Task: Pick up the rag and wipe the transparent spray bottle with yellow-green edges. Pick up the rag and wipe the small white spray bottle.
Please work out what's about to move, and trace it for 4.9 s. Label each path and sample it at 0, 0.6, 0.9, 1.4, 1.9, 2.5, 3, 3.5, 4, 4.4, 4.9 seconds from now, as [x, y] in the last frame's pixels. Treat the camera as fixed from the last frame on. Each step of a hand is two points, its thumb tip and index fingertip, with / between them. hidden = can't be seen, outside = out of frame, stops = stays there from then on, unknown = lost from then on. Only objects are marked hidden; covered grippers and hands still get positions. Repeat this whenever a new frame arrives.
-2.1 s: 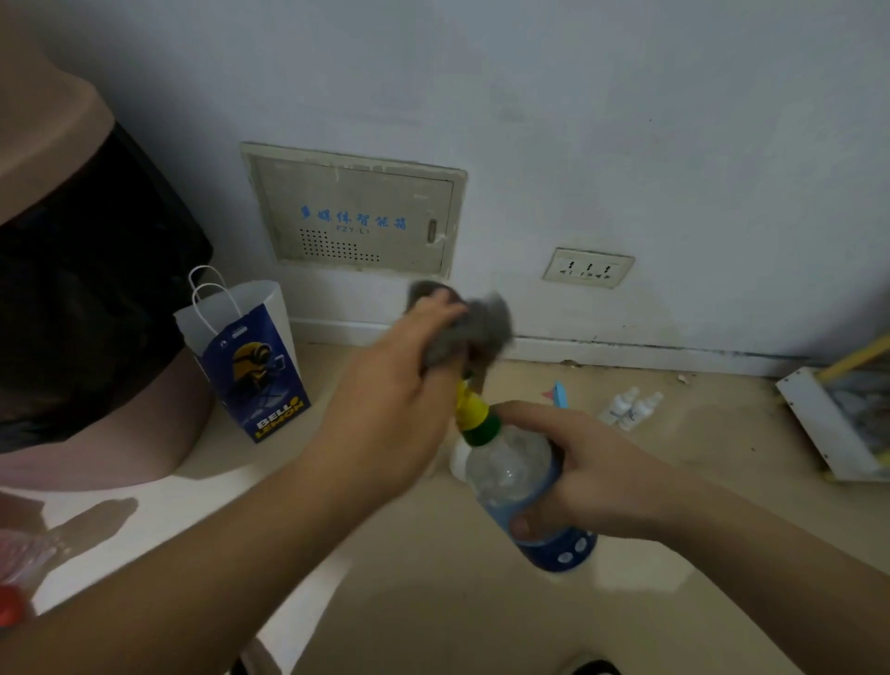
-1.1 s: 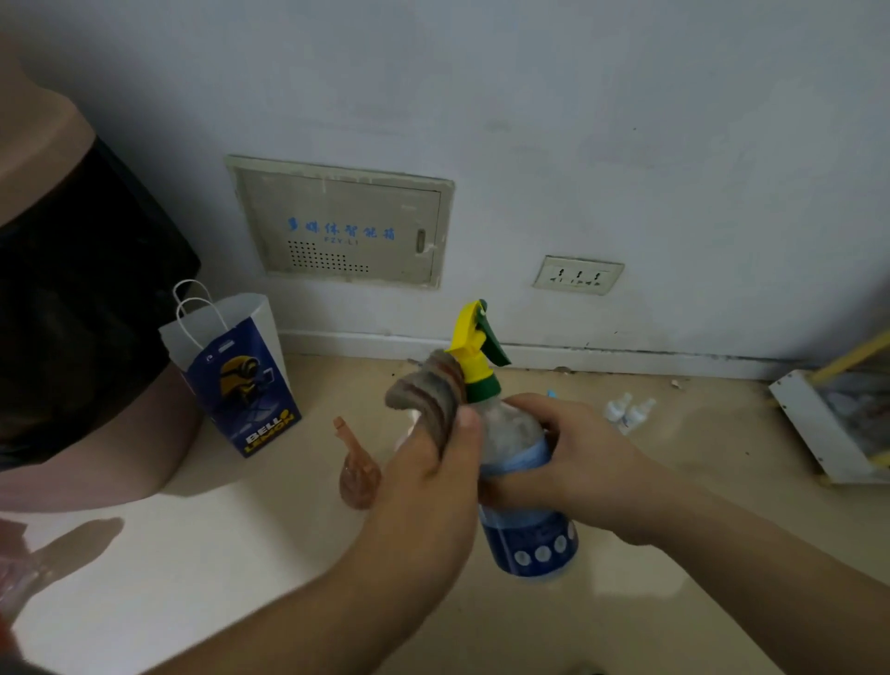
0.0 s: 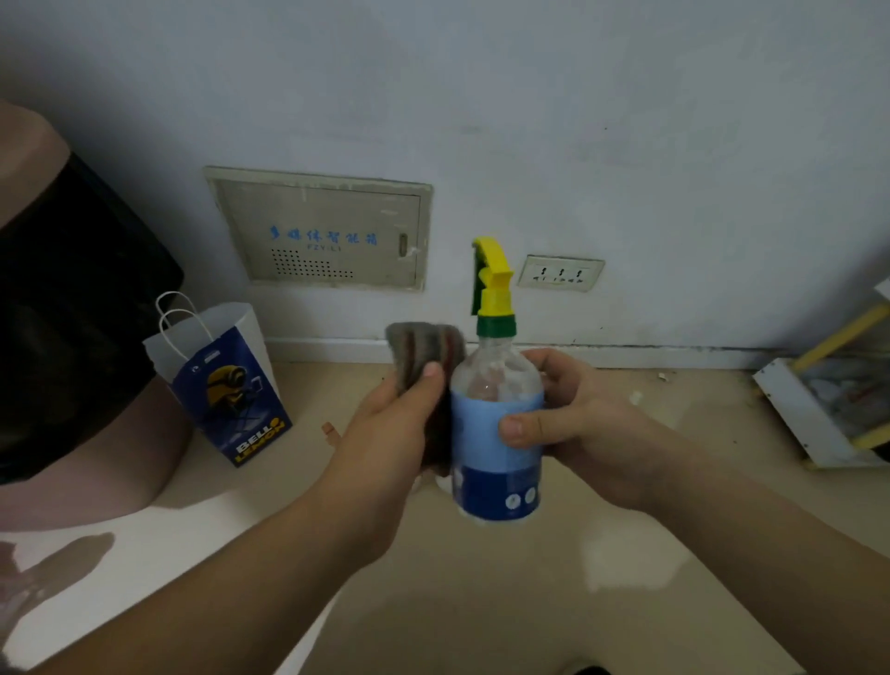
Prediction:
gray-brown striped rag: [424, 365] [407, 365] [465, 396] [509, 415] [521, 491] [524, 489] [548, 458] [578, 471] [573, 477] [585, 465] [642, 530]
clear spray bottle with yellow-green trigger: [496, 411] [464, 415] [492, 428] [521, 437] [567, 403] [591, 436] [564, 440] [566, 454] stops
small white spray bottle: [634, 399] [634, 399] [634, 399] [634, 399] [634, 399] [634, 399] [634, 399] [634, 399] [623, 402] [683, 409] [652, 460]
left hand: [435, 368]/[452, 357] [491, 434]/[477, 372] [511, 485]/[504, 410] [558, 441]/[551, 392] [509, 448]/[526, 458] [523, 455]/[531, 455] [537, 437]/[545, 436] [566, 449]/[577, 451] [561, 456]/[569, 463] [575, 425]/[578, 427] [668, 503]/[611, 416]
right hand: [500, 448]/[496, 381] [496, 393]/[485, 372] [476, 375]/[487, 381] [520, 390]/[521, 381] [607, 351]/[605, 360] [609, 391]/[610, 407] [582, 410]/[578, 425] [624, 399]/[629, 390] [612, 402]/[614, 403] [689, 378]/[690, 391] [629, 322]/[632, 374]

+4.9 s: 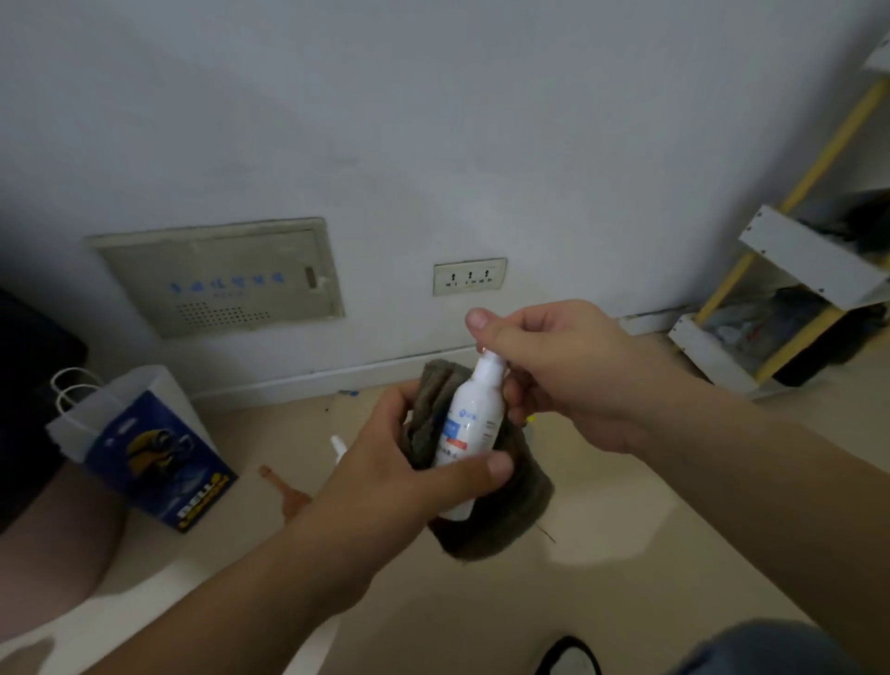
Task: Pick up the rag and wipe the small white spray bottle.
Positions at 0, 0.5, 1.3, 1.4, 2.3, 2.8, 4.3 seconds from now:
gray-brown striped rag: [501, 494] [372, 402] [386, 386] [390, 382] [463, 444] [415, 517] [421, 408]
small white spray bottle: [470, 431] [402, 442] [408, 430] [409, 431] [443, 387] [450, 417] [436, 354]
left hand: [511, 465]/[471, 400] [385, 414]/[402, 384] [390, 401]/[416, 367] [394, 396]/[417, 354] [468, 508]/[474, 424] [387, 481]/[408, 459] [383, 377]/[429, 371]
right hand: [468, 316]/[483, 360] [437, 340]/[419, 380] [431, 339]/[425, 373] [426, 342]/[431, 378] [443, 346]/[447, 383] [473, 337]/[461, 362] [424, 357]/[440, 376]

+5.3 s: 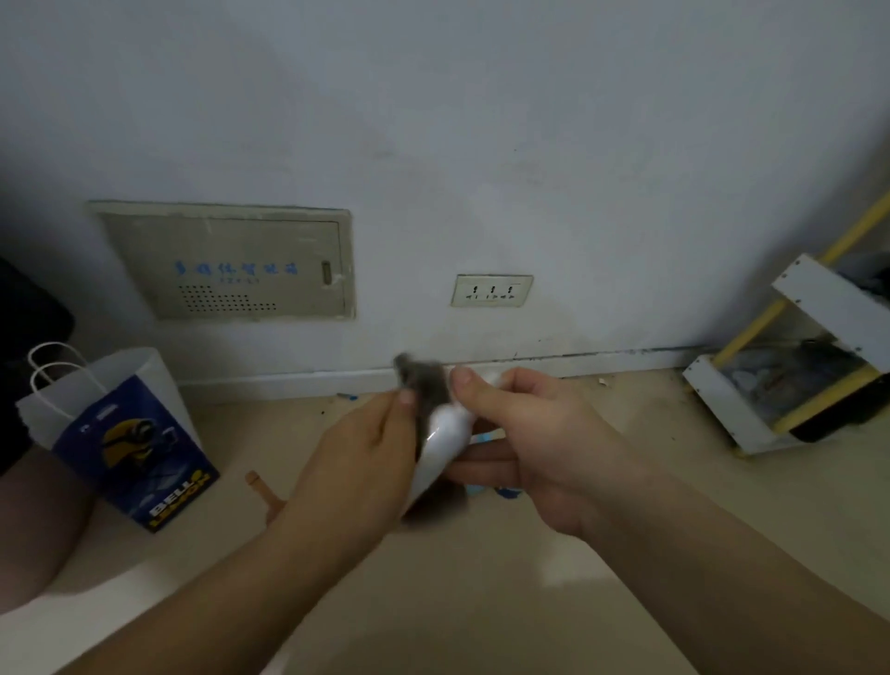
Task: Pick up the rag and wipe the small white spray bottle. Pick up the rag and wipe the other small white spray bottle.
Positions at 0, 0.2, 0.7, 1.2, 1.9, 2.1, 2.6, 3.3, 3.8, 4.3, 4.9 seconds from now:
gray-brown striped rag: [424, 404] [452, 413] [412, 390] [418, 375] [464, 434] [424, 510] [356, 433] [382, 413] [399, 411] [399, 388] [464, 510]
small white spray bottle: [442, 443] [492, 378] [437, 444] [447, 446] [505, 389] [435, 430] [418, 432] [405, 475] [414, 464] [432, 456] [570, 419]
left hand: [411, 384]/[438, 405] [455, 479]/[459, 408] [405, 387]/[435, 419] [421, 385]/[465, 403] [464, 447]/[453, 389] [398, 387]/[431, 414] [298, 367]/[345, 392] [368, 410]/[408, 418] [387, 398]/[379, 421] [388, 386]/[409, 400] [464, 427]/[466, 466]
right hand: [448, 373]/[463, 405] [453, 363]/[475, 398] [464, 368]/[443, 384] [454, 389]/[450, 411] [465, 372]/[461, 407] [468, 365]/[457, 409] [412, 437]/[429, 428] [387, 494]/[420, 470] [414, 488]/[423, 439] [430, 474]/[442, 447] [542, 428]/[560, 421]

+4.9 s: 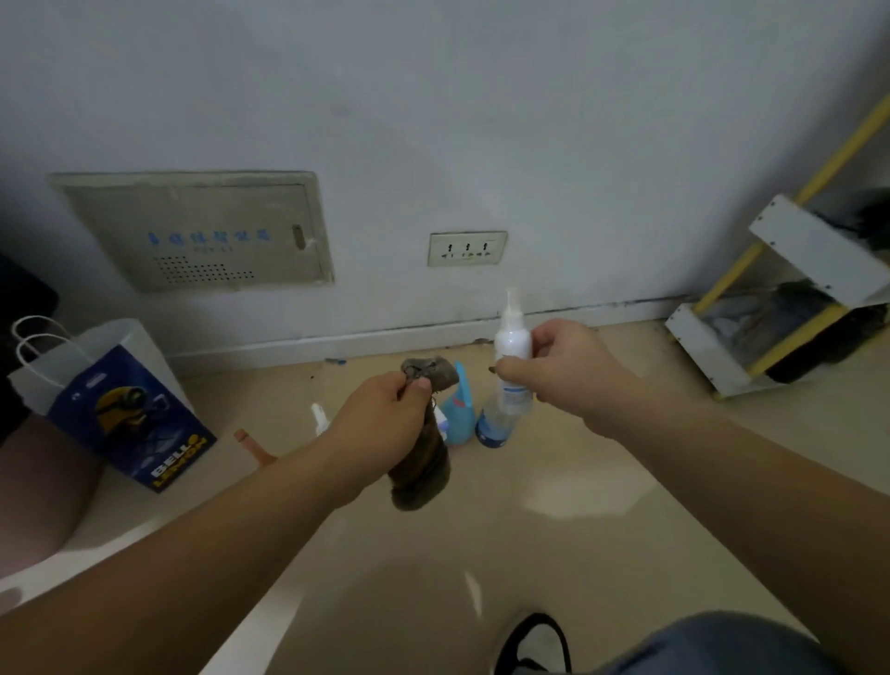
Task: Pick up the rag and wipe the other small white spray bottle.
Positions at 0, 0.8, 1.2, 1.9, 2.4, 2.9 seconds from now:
gray-brown striped rag: [424, 445] [502, 440] [504, 430] [503, 450] [450, 435] [348, 381]
small white spray bottle: [513, 355] [529, 425] [531, 423] [531, 423] hidden hidden
small white spray bottle: [544, 367] [544, 367] [544, 367] [588, 374] [485, 407] [396, 427]
left hand: [422, 371]/[427, 407] [493, 413]/[494, 431] [494, 401]/[494, 421] [516, 426]/[504, 426] [457, 361]/[490, 383] [359, 387]/[400, 393]
right hand: [497, 369]/[517, 363] [521, 452]/[532, 436] [538, 362]/[568, 362] [595, 359]/[605, 366] [493, 345]/[469, 365] [391, 355]/[369, 388]

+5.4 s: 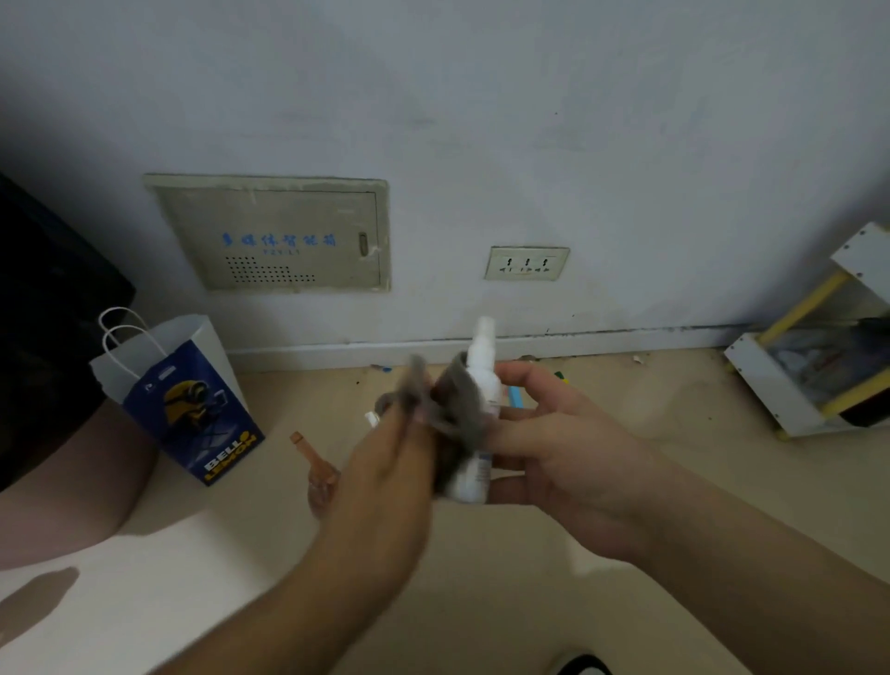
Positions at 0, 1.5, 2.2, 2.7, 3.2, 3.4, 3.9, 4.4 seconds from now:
gray-brown striped rag: [448, 415] [420, 363] [437, 378] [464, 454] [396, 409] [406, 393] [425, 401] [457, 454]
small white spray bottle: [480, 411] [440, 497] [476, 478] [468, 388] [437, 454] [441, 455] [458, 467] [473, 399]
left hand: [440, 377]/[476, 383] [428, 383]/[426, 330] [456, 410]/[481, 376] [465, 469]/[493, 441] [398, 411]/[435, 407] [420, 393]/[449, 390] [437, 420]/[469, 417] [503, 492]/[511, 414]
right hand: [460, 433]/[460, 379] [432, 456]/[420, 428] [452, 437]/[440, 410] [459, 419]/[465, 402] [456, 447]/[436, 426] [443, 447]/[423, 429] [446, 443]/[438, 442] [466, 433]/[451, 423]

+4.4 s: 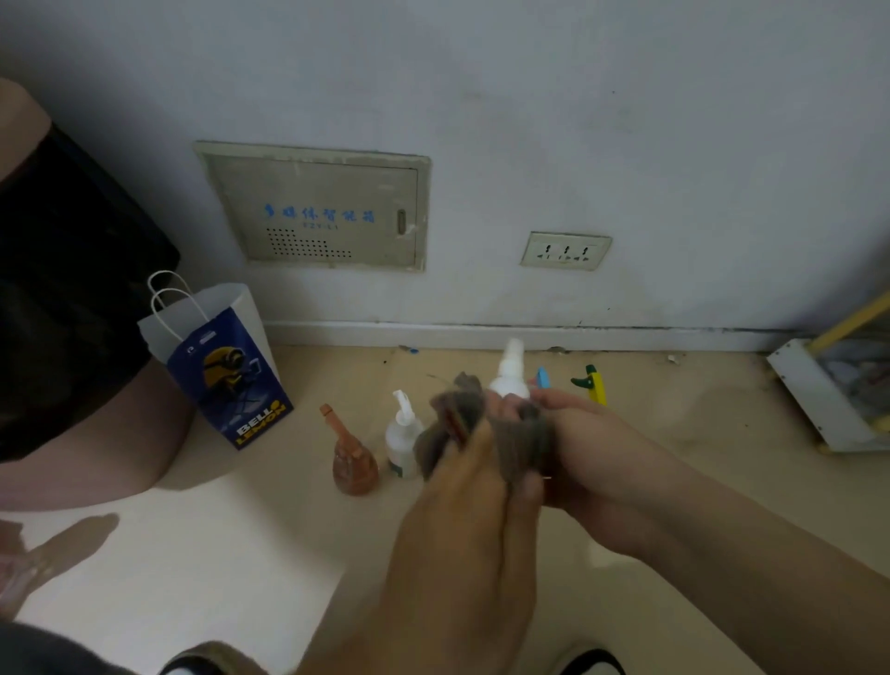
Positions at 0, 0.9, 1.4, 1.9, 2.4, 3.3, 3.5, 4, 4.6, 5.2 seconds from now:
gray-brown striped rag: [498, 434] [462, 450] [449, 372] [483, 504] [444, 335] [489, 456] [494, 536] [477, 406] [477, 359] [514, 418]
small white spray bottle: [510, 383] [523, 385] [514, 394] [511, 392] [513, 408] [527, 424] [529, 414] [518, 395] [496, 439] [512, 366]
left hand: [544, 476]/[556, 398] [455, 391]/[466, 394] [491, 397]/[490, 379] [531, 456]/[522, 417] [445, 342]/[469, 316] [509, 480]/[537, 488] [480, 456]/[505, 484] [513, 405]/[515, 406] [480, 385]/[503, 336] [535, 450]/[532, 372]
right hand: [502, 416]/[486, 405] [543, 378]/[499, 354] [514, 391]/[499, 370] [520, 398]/[496, 385] [502, 398]/[497, 393] [513, 415]/[511, 411] [506, 401]/[519, 392] [515, 401]/[493, 392] [483, 433]/[475, 410] [522, 430]/[505, 392]

